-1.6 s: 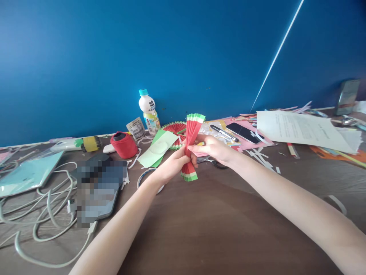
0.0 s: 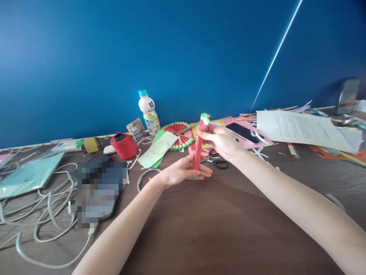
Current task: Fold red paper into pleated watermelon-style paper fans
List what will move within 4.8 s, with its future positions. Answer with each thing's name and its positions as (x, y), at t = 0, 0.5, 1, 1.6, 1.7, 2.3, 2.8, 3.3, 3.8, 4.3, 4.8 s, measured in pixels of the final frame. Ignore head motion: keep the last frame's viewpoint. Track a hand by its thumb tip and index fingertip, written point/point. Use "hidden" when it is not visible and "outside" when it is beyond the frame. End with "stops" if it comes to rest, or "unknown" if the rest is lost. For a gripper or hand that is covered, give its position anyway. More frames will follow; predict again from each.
red pleated paper with green edges: (200, 145) (200, 151) (200, 157) (194, 168) (195, 169) (186, 152) (185, 165) stops
red thread spool: (124, 146) (124, 146) (124, 146) (124, 146) (124, 146) (124, 146) (124, 146) (132, 134) (177, 149) (171, 148) (165, 149)
left hand: (203, 173)/(207, 158) (202, 178)/(208, 167) (206, 183)/(211, 173) (200, 160)/(204, 161) (200, 161)/(203, 160) (194, 162)/(191, 158) (149, 140)/(145, 134) (140, 139)/(115, 117) (177, 157)/(168, 125) (173, 151)/(163, 125) (169, 150)/(159, 134)
right hand: (197, 132)/(198, 135) (200, 127)/(204, 131) (201, 127)/(205, 132) (190, 139)/(188, 145) (189, 141)/(188, 146) (193, 142)/(191, 147) (194, 151)/(190, 153) (195, 150)/(190, 150) (189, 155)/(188, 145) (190, 153)/(191, 156) (189, 149)/(193, 151)

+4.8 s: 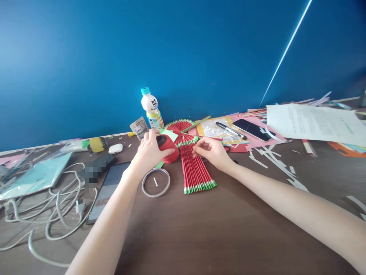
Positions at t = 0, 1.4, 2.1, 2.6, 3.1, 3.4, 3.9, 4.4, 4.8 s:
red thread spool: (168, 149) (161, 159) stops
black-handled scissors: (228, 155) (228, 155) (222, 159) (222, 148) (215, 154) (213, 152) (198, 156) stops
left hand: (172, 150)/(162, 133) (176, 153)/(181, 150) (177, 147)/(187, 138) (166, 144)/(176, 134) (163, 146)/(176, 134) (162, 146)/(177, 134) (164, 148)/(186, 136) stops
right hand: (194, 148)/(197, 150) (209, 124)/(211, 129) (227, 154)/(217, 153) (228, 145)/(221, 147) (217, 146)/(207, 147) (219, 152)/(203, 146) (200, 159)/(193, 157) (201, 164)/(191, 159) (202, 163)/(192, 157)

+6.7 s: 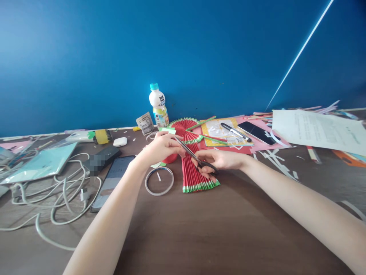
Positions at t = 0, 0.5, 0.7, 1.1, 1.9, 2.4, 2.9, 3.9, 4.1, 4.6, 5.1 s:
red pleated paper with green edges: (193, 169) (193, 169) (193, 169) (193, 169) (193, 169) (193, 169) (193, 169) (193, 169) (196, 165) (198, 160) (199, 156)
red thread spool: (170, 158) (170, 158) (170, 158) (170, 158) (170, 158) (161, 140) (139, 140) (148, 134) stops
black-handled scissors: (197, 159) (198, 161) (212, 121) (212, 140) (219, 150) (225, 158) stops
left hand: (183, 149)/(183, 159) (182, 147)/(178, 159) (188, 152)/(181, 160) (188, 151)/(181, 160) (192, 146)/(198, 140) (164, 139)/(161, 123) (140, 133)/(135, 126) (187, 152)/(180, 155) (193, 155)/(184, 163) (203, 154)/(197, 155) (199, 149)/(198, 148)
right hand: (201, 171)/(200, 167) (200, 170)/(196, 166) (210, 143)/(204, 138) (206, 144)/(204, 141) (196, 147)/(196, 148) (230, 113)/(228, 116) (227, 119)/(225, 121) (212, 145)/(215, 150) (207, 152)/(209, 157) (202, 146)/(203, 151) (206, 144)/(208, 147)

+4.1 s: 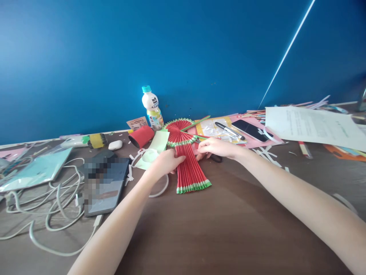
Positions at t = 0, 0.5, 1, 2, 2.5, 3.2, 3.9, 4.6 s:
red pleated paper with green edges: (188, 166) (189, 162) (190, 157) (188, 155) (189, 157) (186, 155) (194, 168) (195, 172)
left hand: (187, 156)/(178, 164) (196, 155)/(191, 155) (192, 150)/(192, 148) (185, 151)/(185, 147) (187, 153)/(187, 147) (187, 154)/(185, 146) (199, 161)/(202, 158) (204, 163)/(201, 162)
right hand: (199, 153)/(202, 157) (195, 146)/(195, 152) (199, 144)/(201, 148) (200, 142)/(202, 143) (197, 143)/(196, 145) (201, 135)/(202, 140) (194, 140)/(192, 145) (194, 140)/(186, 136)

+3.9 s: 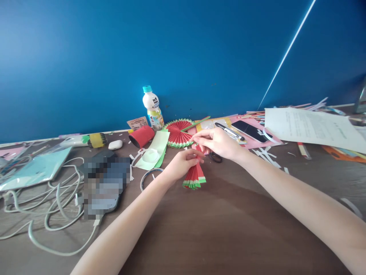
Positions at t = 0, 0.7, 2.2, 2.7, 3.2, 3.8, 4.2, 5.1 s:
red pleated paper with green edges: (195, 168) (195, 171) (188, 149) (187, 149) (187, 146) (204, 168) (205, 172) (195, 167)
left hand: (200, 161)/(202, 158) (204, 163)/(201, 161) (189, 144)/(188, 148) (189, 144)/(186, 149) (189, 144)/(182, 147) (204, 167)/(200, 169) (208, 169)/(202, 169) (200, 164)/(197, 165)
right hand: (195, 139)/(193, 145) (195, 140)/(186, 136) (193, 154)/(198, 148) (195, 154)/(199, 155) (198, 156)/(201, 158) (204, 163)/(200, 165) (204, 167)/(202, 169) (201, 157)/(203, 161)

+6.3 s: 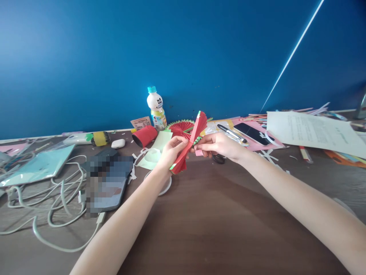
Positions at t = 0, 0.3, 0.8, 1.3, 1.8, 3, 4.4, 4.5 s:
red pleated paper with green edges: (190, 143) (198, 163) (199, 166) (189, 158) (190, 148) (193, 142) (199, 176) (200, 176)
left hand: (191, 141)/(186, 144) (198, 160)/(194, 160) (200, 164)/(197, 164) (194, 150)/(190, 151) (192, 145)/(187, 149) (191, 143)/(187, 146) (199, 170)/(198, 172) (199, 171)/(199, 173)
right hand: (195, 149)/(197, 152) (203, 164)/(203, 165) (200, 161)/(202, 163) (195, 147)/(199, 153) (194, 148)/(195, 152) (195, 149)/(195, 148) (204, 170)/(202, 175) (205, 171)/(203, 175)

